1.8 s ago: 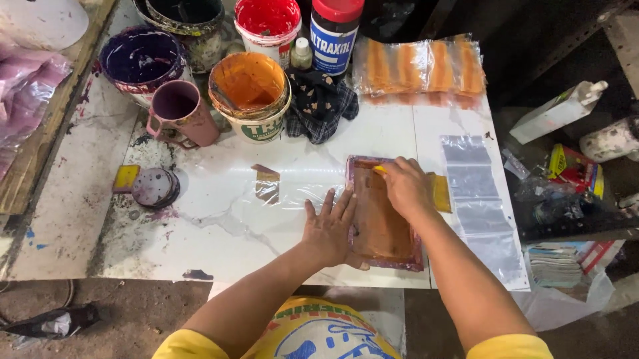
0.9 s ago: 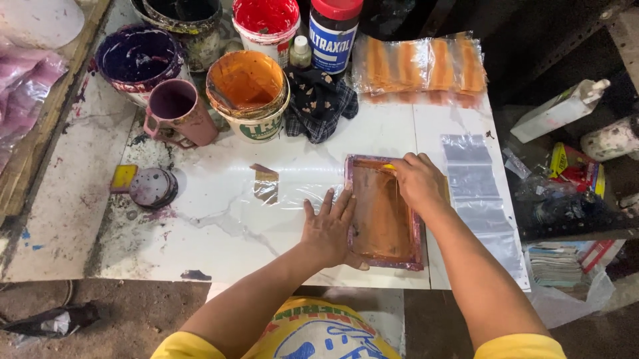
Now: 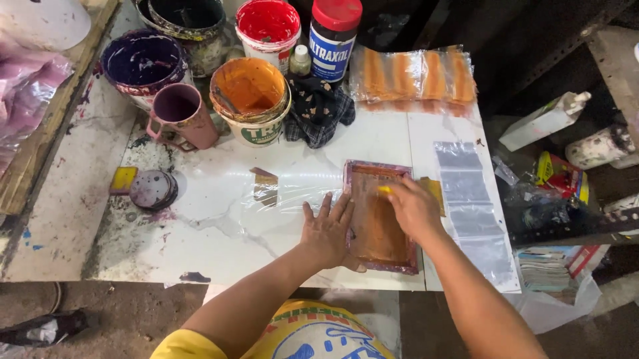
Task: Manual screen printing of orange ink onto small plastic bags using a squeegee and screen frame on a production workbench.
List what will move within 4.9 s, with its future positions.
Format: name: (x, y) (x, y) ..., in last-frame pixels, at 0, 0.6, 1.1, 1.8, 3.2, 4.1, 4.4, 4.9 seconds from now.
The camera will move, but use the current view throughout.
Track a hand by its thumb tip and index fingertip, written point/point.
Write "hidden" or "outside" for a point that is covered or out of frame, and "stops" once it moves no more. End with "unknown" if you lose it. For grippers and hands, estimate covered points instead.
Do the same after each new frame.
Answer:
small yellow squeegee: (385, 190) (376, 254) (383, 189) (374, 259) (378, 175) (375, 174) (377, 238) (376, 263)
right hand: (393, 195)/(387, 189) (387, 260)/(386, 262) (388, 193)/(388, 192) (386, 256)/(383, 263) (384, 179)/(381, 177) (380, 177)/(377, 174) (386, 244)/(382, 242) (384, 274)/(376, 254)

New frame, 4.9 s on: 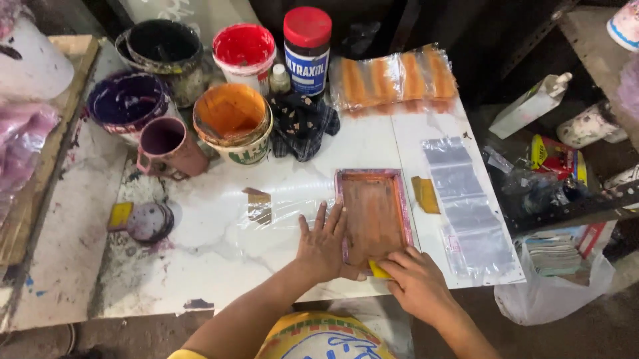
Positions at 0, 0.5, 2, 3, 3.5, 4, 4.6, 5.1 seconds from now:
small yellow squeegee: (379, 269) (388, 267) (400, 268) (410, 270) (352, 275) stops
ink-stained wooden screen frame: (372, 221) (372, 221) (378, 218) (390, 213) (340, 222) stops
left hand: (369, 280)/(344, 210) (303, 252)/(279, 211) (283, 237)/(263, 210) (295, 247)/(281, 212) (311, 254)/(305, 243) (314, 252)/(307, 240) (308, 252)/(302, 236) (309, 251)/(303, 235)
right hand: (388, 280)/(377, 260) (415, 255)/(423, 241) (415, 253)/(419, 229) (420, 257)/(426, 231) (375, 257)/(383, 239) (378, 262)/(385, 246) (375, 266)/(380, 243) (372, 267)/(379, 244)

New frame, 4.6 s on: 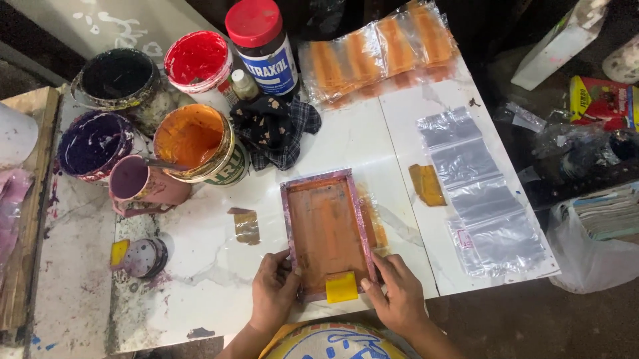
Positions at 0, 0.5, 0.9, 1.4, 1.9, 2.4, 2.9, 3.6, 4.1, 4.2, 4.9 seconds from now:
small yellow squeegee: (341, 287) (342, 286) (341, 283) (341, 281) (335, 284) (343, 259) (329, 208) (310, 187) (316, 279) (327, 284) (318, 222)
left hand: (296, 271)/(290, 253) (297, 270)/(290, 252) (297, 267)/(289, 248) (296, 265)/(286, 246) (301, 276)/(293, 252) (311, 289)/(293, 255) (312, 297)/(292, 248) (311, 302)/(282, 233) (314, 302)/(282, 233) (315, 301)/(279, 235) (310, 300)/(290, 240)
right hand: (366, 280)/(371, 252) (364, 281)/(371, 252) (363, 278)/(371, 249) (364, 273)/(372, 249) (338, 297)/(332, 284) (344, 269)/(341, 258) (329, 215)/(332, 209) (312, 193)/(316, 194) (317, 280)/(322, 283) (334, 279)/(321, 277) (317, 226)/(317, 225)

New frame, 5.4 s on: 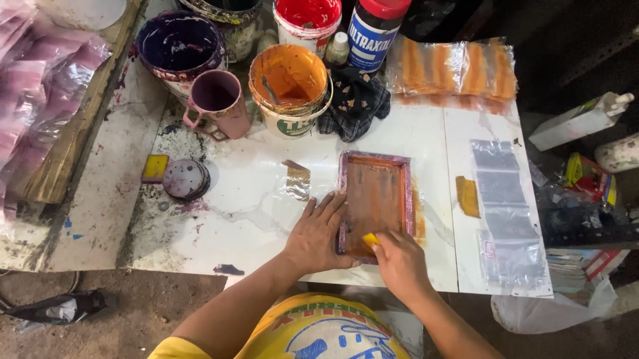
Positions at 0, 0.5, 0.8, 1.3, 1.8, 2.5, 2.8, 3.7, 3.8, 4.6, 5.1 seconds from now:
small yellow squeegee: (371, 240) (382, 174) (379, 175) (381, 170) (383, 216) (371, 169) (374, 243) (353, 242) (358, 255) (370, 220) (373, 220)
right hand: (377, 244)/(374, 239) (385, 179)/(388, 178) (380, 180)/(384, 180) (387, 176)/(384, 171) (391, 217)/(385, 218) (375, 170)/(375, 172) (381, 246)/(374, 246) (359, 241)/(360, 244) (368, 253)/(359, 251) (377, 222)/(370, 222) (375, 223)/(373, 221)

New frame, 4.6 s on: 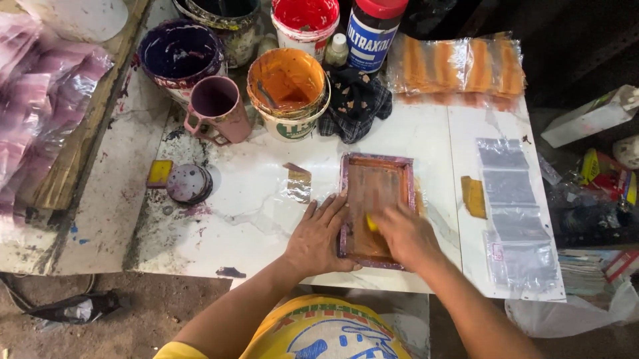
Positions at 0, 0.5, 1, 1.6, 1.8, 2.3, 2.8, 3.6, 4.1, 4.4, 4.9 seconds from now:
small yellow squeegee: (372, 222) (375, 223) (360, 186) (385, 206) (377, 169) (374, 257) (370, 241) (376, 249) (385, 194) (384, 256) (378, 167)
right hand: (378, 225)/(372, 225) (376, 226)/(375, 223) (364, 188)/(362, 188) (394, 208)/(387, 209) (381, 174)/(382, 171) (380, 261)/(374, 255) (374, 237)/(366, 238) (384, 251)/(374, 244) (392, 195)/(387, 192) (391, 261)/(386, 259) (382, 172)/(382, 169)

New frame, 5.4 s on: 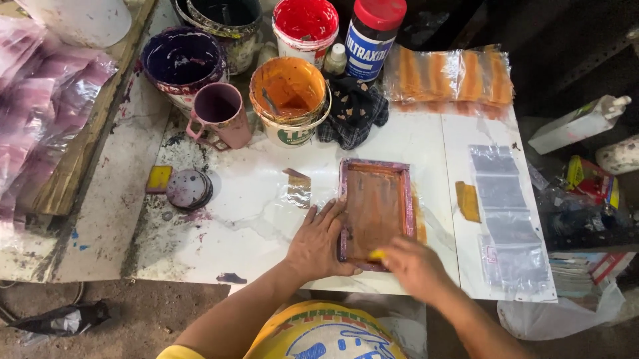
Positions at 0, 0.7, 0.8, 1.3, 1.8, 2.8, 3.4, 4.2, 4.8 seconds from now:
small yellow squeegee: (377, 255) (354, 244) (361, 262) (375, 169) (374, 259) (374, 241) (386, 172) (367, 260) (376, 221)
right hand: (384, 259)/(372, 251) (358, 244)/(355, 245) (369, 259)/(361, 261) (383, 175)/(377, 168) (379, 263)/(370, 254) (381, 247)/(378, 245) (389, 176)/(392, 177) (372, 263)/(365, 258) (381, 225)/(377, 220)

